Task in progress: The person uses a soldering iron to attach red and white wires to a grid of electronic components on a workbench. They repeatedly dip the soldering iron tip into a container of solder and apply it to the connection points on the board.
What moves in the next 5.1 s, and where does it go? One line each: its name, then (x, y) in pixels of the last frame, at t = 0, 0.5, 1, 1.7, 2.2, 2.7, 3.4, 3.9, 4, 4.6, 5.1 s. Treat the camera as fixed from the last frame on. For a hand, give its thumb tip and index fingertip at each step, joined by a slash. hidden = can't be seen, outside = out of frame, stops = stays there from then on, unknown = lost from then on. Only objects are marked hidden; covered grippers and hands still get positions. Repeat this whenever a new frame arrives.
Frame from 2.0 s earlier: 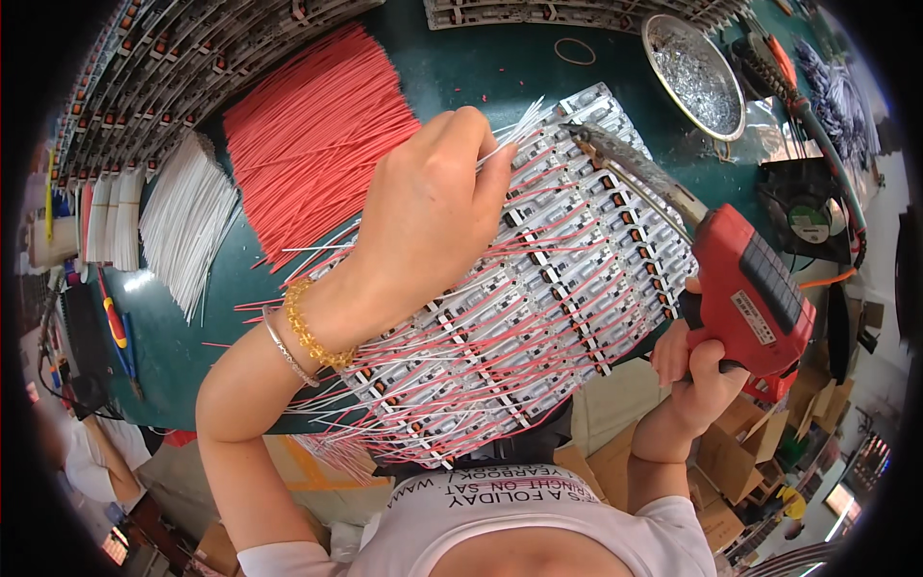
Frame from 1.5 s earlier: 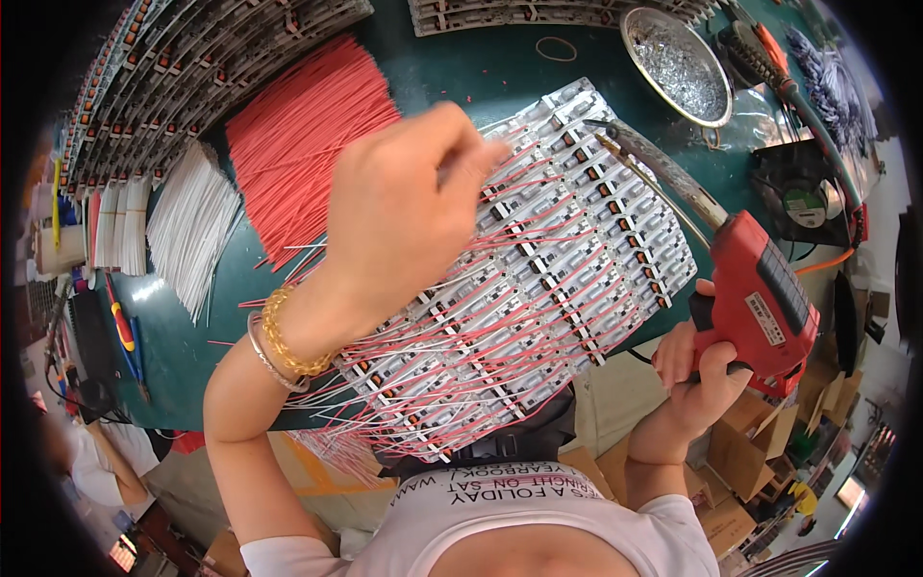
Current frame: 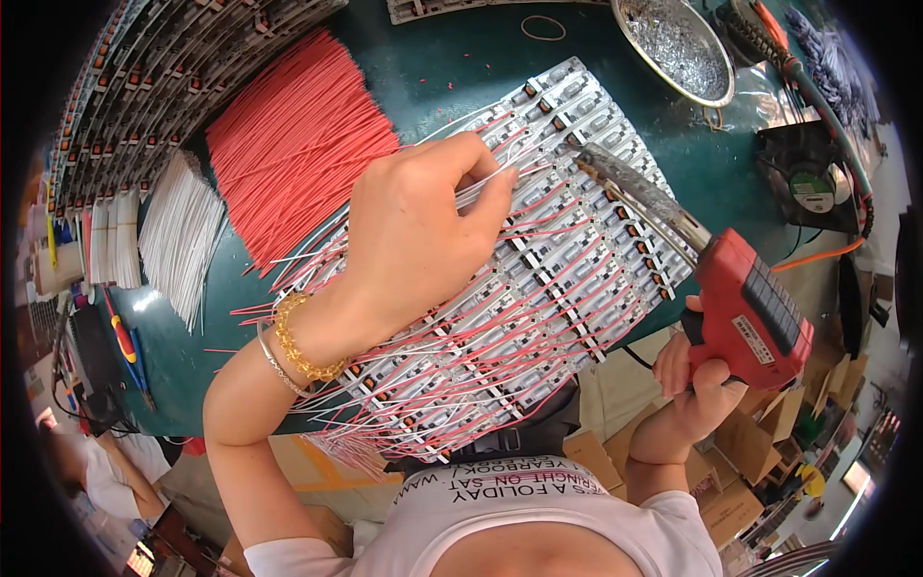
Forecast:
red soldering gun: (741, 296) (732, 294) (747, 309) (740, 321) (762, 334) (757, 349) (729, 341) (744, 348) (751, 355) (724, 353) (726, 356)
small bunch of white wires: (498, 173) (499, 174) (505, 182) (509, 188) (429, 106) (516, 211) (518, 217) (538, 198) (562, 205) (531, 236) (527, 236)
left hand: (503, 180)/(482, 184) (502, 178)/(480, 182) (509, 187)/(487, 188) (510, 196)/(490, 198) (401, 128)/(401, 126) (528, 212)/(509, 214) (530, 214)/(508, 216) (532, 203)/(519, 206) (538, 212)/(525, 216) (543, 231)/(525, 240) (543, 231)/(523, 238)
right hand: (726, 369)/(705, 290) (703, 360)/(699, 298) (721, 379)/(705, 298) (713, 384)/(696, 312) (737, 400)/(716, 314) (729, 420)/(711, 328) (700, 403)/(690, 335) (710, 415)/(697, 329) (717, 420)/(704, 331) (699, 418)/(685, 351) (693, 419)/(684, 348)

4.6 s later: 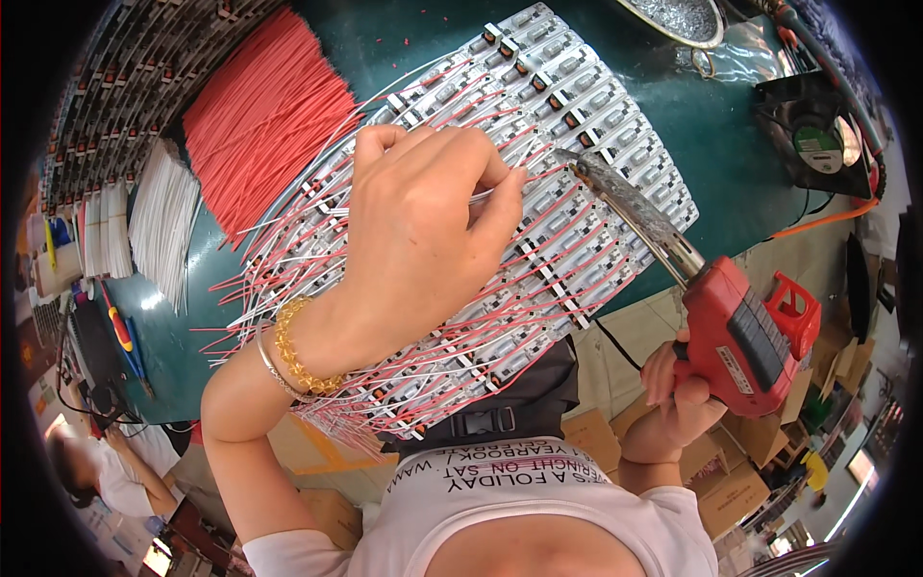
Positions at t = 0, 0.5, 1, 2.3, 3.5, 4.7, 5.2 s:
red soldering gun: (728, 322) (731, 326) (733, 325) (738, 338) (741, 350) (744, 358) (746, 365)
small bunch of white wires: (498, 188) (494, 188) (500, 186) (520, 193) (550, 204) (576, 213) (587, 215)
left hand: (511, 182)/(491, 193) (512, 183)/(489, 190) (511, 184)/(491, 192) (524, 190)/(513, 194) (551, 207)/(538, 216) (566, 215)/(561, 220) (569, 216)/(565, 220)
right hand: (700, 395)/(686, 320) (694, 397)/(685, 317) (695, 398)/(689, 318) (709, 412)/(694, 326) (712, 421)/(698, 339) (714, 426)/(703, 342) (712, 425)/(704, 351)

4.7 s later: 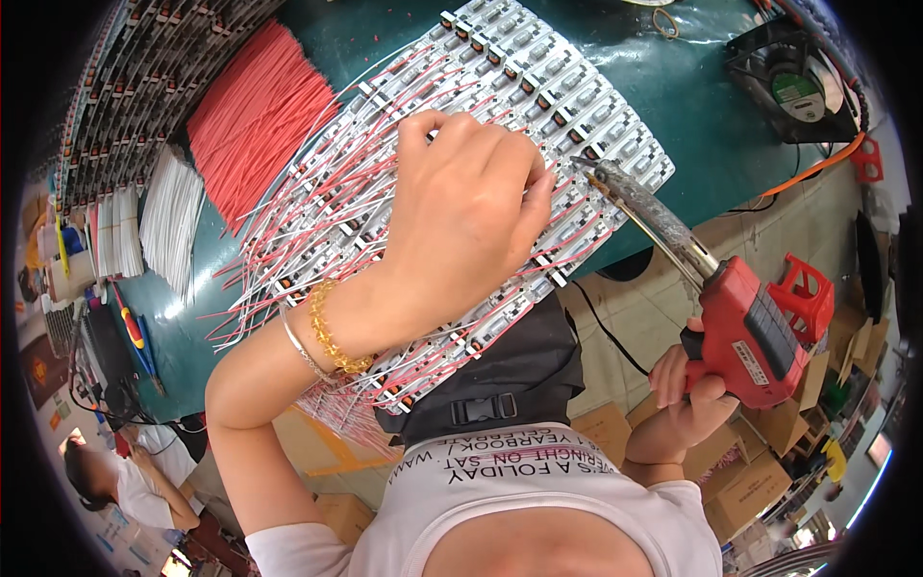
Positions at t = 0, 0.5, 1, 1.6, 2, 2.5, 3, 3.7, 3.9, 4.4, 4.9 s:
red soldering gun: (744, 319) (747, 326) (762, 325) (765, 320) (769, 323) (742, 349) (742, 348) (726, 337) (737, 347) (748, 356) (735, 354)
small bunch of white wires: hidden hidden hidden hidden (310, 156) (565, 190) (557, 197) (551, 198) (551, 198) (574, 211) (571, 207)
left hand: (537, 180)/(530, 182) (540, 180)/(534, 183) (418, 122)/(408, 109) (165, 186)/(159, 193) (293, 165)/(291, 159) (555, 200)/(538, 207) (555, 204)/(536, 208) (551, 200)/(532, 207) (552, 200)/(533, 207) (566, 220)/(553, 215) (568, 214)/(555, 218)
right hand: (716, 392)/(700, 307) (714, 392)/(703, 317) (729, 393)/(709, 305) (735, 375)/(713, 302) (741, 382)/(716, 308) (716, 415)/(697, 327) (708, 411)/(695, 336) (702, 400)/(684, 338) (702, 409)/(689, 335) (713, 423)/(702, 332) (705, 418)/(693, 344)

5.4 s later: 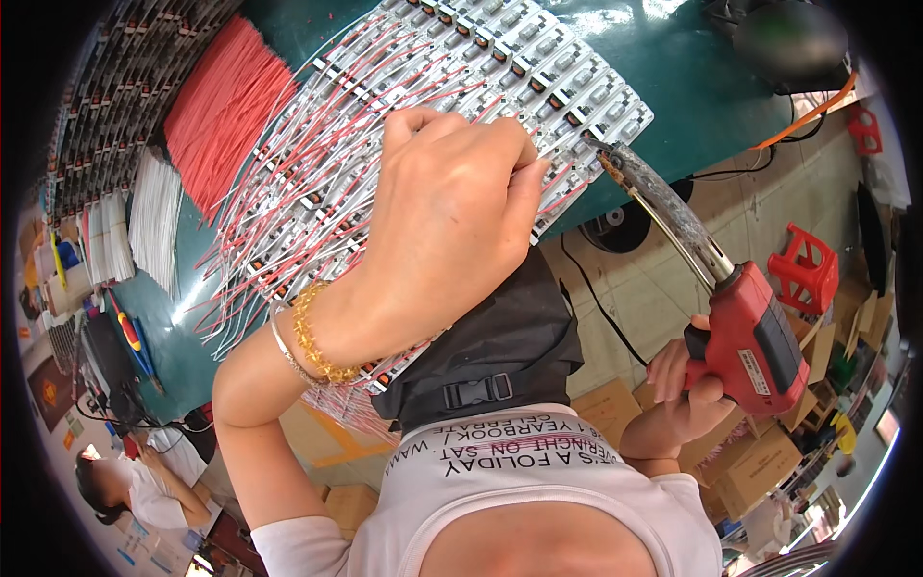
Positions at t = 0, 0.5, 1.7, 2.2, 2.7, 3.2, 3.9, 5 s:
red soldering gun: (750, 323) (763, 333) (742, 343) (761, 310) (765, 301) (757, 299) (760, 293) (750, 297)
component panel with red and white wires: (437, 169) (437, 169) (437, 169) (437, 169) (437, 169) (440, 162) (472, 188) (477, 176)
small bunch of white wires: (539, 162) (547, 156) (558, 176) (152, 185) hidden hidden hidden hidden
left hand: (534, 172)/(519, 174) (539, 167)/(533, 167) (547, 184)/(527, 195) (159, 195)/(158, 199) (234, 185)/(215, 180) (357, 211)/(319, 180) (296, 147)/(293, 120) (412, 91)/(349, 87)
right hand: (712, 398)/(702, 303) (728, 402)/(714, 309) (705, 408)/(704, 316) (735, 363)/(717, 292) (736, 350)/(726, 283) (728, 346)/(712, 280) (729, 336)/(717, 272) (706, 325)/(711, 263)

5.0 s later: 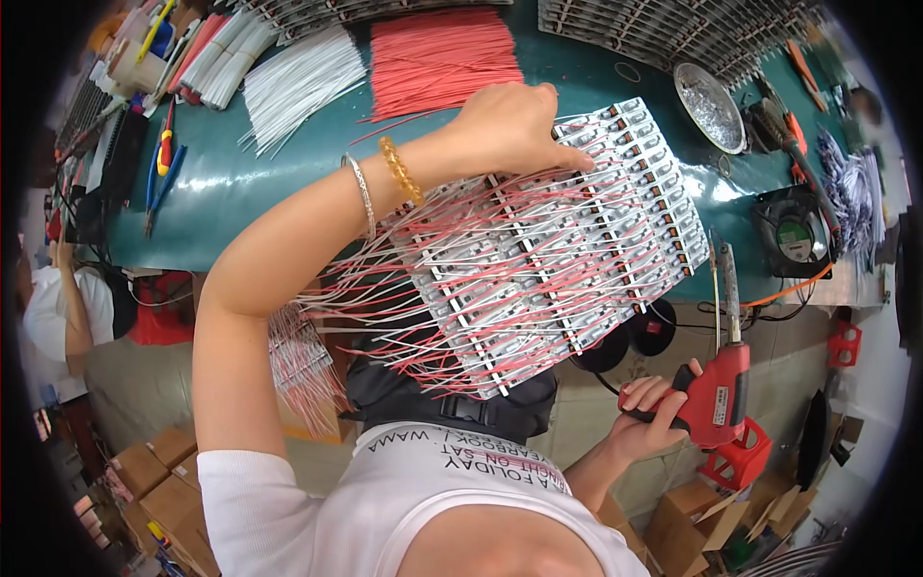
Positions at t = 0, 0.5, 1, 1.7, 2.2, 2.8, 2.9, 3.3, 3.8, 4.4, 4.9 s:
red soldering gun: (720, 385) (747, 389) (752, 380) (743, 360) (744, 363) (733, 374) (741, 386) (754, 429) (743, 415) (694, 322) (665, 323)
component panel with red and white wires: (555, 242) (512, 204) (228, 390) (290, 323) (275, 326) stops
unwired component panel: hidden hidden hidden hidden hidden outside outside (493, 122) (582, 210) stops
left hand: (583, 162)/(536, 127) (397, 119)/(407, 114) (191, 387)/(193, 374) (258, 333)/(254, 327) (139, 291)/(158, 298) outside (163, 34)/(175, 26) (277, 276)/(318, 206) (496, 365)/(506, 359) outside outside
right hand: (686, 396)/(697, 361) (717, 383)/(727, 352) (719, 373)/(730, 335) (704, 353)/(704, 323) (706, 356)/(724, 327) (700, 377)/(717, 358) (709, 380)/(725, 361) (722, 415)/(742, 390) (708, 399)/(727, 373) (647, 303)/(653, 286) (618, 295)/(622, 283)

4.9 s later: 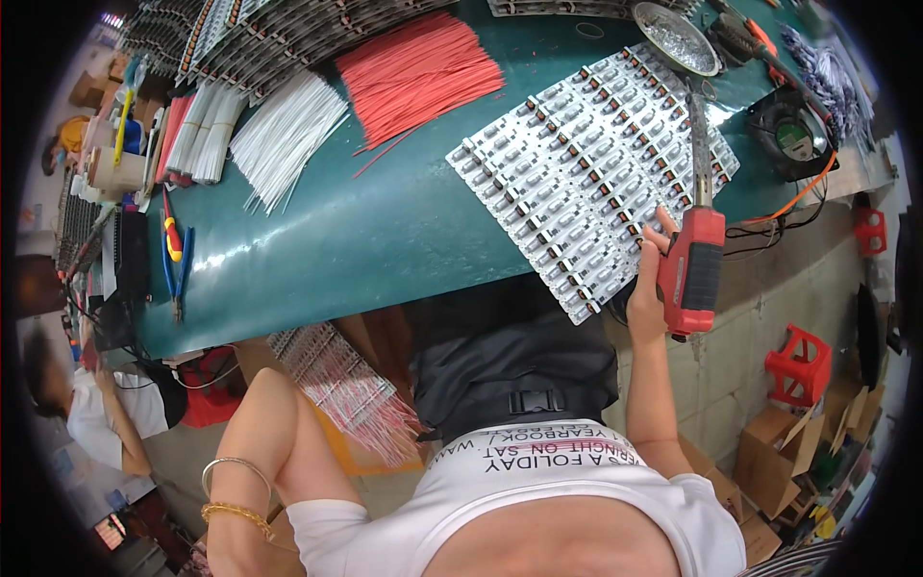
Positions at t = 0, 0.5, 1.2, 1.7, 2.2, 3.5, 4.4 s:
red soldering gun: (697, 257) (705, 261) (688, 227) (691, 219) (696, 234) (687, 235) (742, 220)
left hand: outside outside outside outside outside (332, 236)/(323, 208) (277, 133)/(282, 130)
right hand: (645, 243)/(645, 231) (659, 246)/(653, 233) (646, 222)/(643, 213) (646, 216)/(639, 208) (652, 222)/(644, 214) (642, 225)/(645, 211) (689, 231)/(702, 209)

